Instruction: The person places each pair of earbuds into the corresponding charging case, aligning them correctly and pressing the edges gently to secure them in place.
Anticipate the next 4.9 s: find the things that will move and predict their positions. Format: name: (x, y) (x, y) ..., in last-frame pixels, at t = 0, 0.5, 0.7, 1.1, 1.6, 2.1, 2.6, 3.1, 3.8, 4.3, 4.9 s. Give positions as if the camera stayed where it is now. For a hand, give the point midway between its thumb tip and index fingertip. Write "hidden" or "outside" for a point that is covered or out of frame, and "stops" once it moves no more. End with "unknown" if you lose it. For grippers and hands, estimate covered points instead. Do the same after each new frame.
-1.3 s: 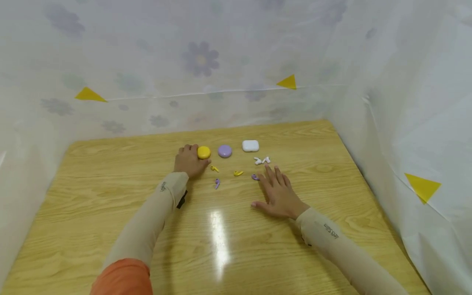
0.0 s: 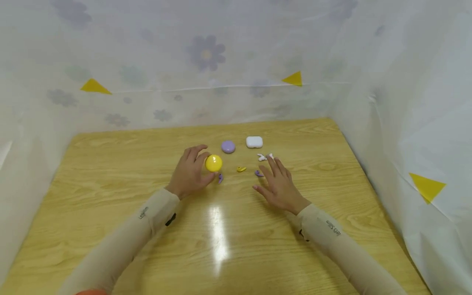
round yellow charging case: (214, 163) (228, 188) (231, 189) (232, 189) (233, 188) (233, 188) (235, 191) (232, 188) stops
yellow earbud: (241, 169) (241, 169) (241, 169) (241, 169) (241, 169) (241, 169) (241, 169) (241, 169) hidden hidden (251, 171)
left hand: (214, 165) (228, 187) (231, 189) (233, 188) (233, 192) (233, 192) (235, 195) (232, 193) stops
right hand: (258, 177) (235, 184) (235, 188) (238, 188) (238, 188) (238, 188) (241, 186) (245, 167) (240, 170) (242, 166) (256, 171)

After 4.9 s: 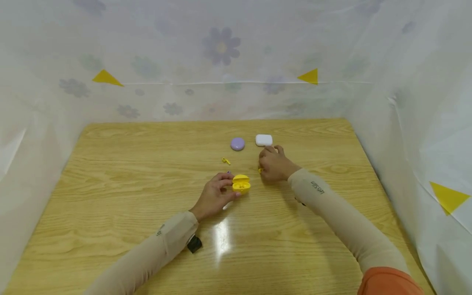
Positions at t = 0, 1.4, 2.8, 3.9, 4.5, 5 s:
yellow earbud: (260, 170) (257, 167) (247, 167) (247, 171) (247, 175) (247, 177)
left hand: (241, 190) (242, 190) (242, 183) stops
right hand: (265, 171) (260, 169) (248, 166) (249, 173) stops

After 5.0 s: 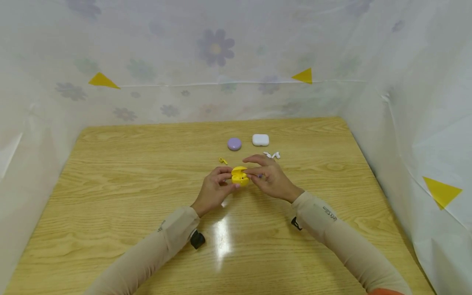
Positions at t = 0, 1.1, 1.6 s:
round yellow charging case: (240, 176) (236, 177) (223, 176)
left hand: (240, 182) (236, 183) (224, 183)
right hand: (248, 175) (234, 154) (226, 157)

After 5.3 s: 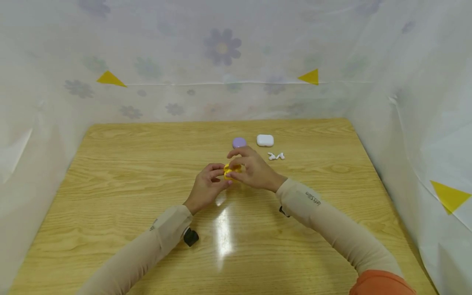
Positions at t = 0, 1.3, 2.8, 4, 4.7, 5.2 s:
round yellow charging case: (231, 173) (232, 171) (237, 172) (212, 159) (204, 152) (202, 154)
left hand: (234, 178) (232, 177) (239, 176) (211, 162) (202, 156) (199, 155)
right hand: (231, 173) (241, 170) (244, 174) (251, 171) (256, 172) (257, 173)

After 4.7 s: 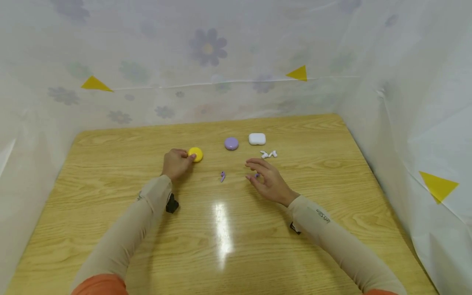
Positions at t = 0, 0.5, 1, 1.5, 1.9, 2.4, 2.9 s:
left hand: (194, 157) (191, 157) (208, 151) (234, 147) stops
right hand: (248, 171) (249, 173) (251, 174) (254, 178) (256, 181) stops

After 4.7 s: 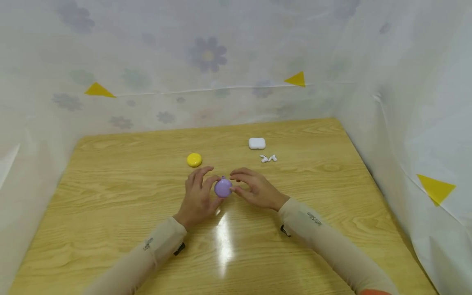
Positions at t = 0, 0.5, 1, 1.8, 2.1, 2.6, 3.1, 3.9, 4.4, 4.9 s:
round purple charging case: (223, 188) (226, 190) (231, 186) (232, 192) (232, 191) (231, 188) (225, 188) (231, 190) stops
left hand: (224, 188) (227, 190) (228, 190) (233, 195) (234, 195) (232, 195) (226, 195) (232, 198) stops
right hand: (234, 185) (231, 190) (236, 187) (235, 192) (237, 190) (248, 172) (260, 171) (260, 177) (259, 180) (258, 183)

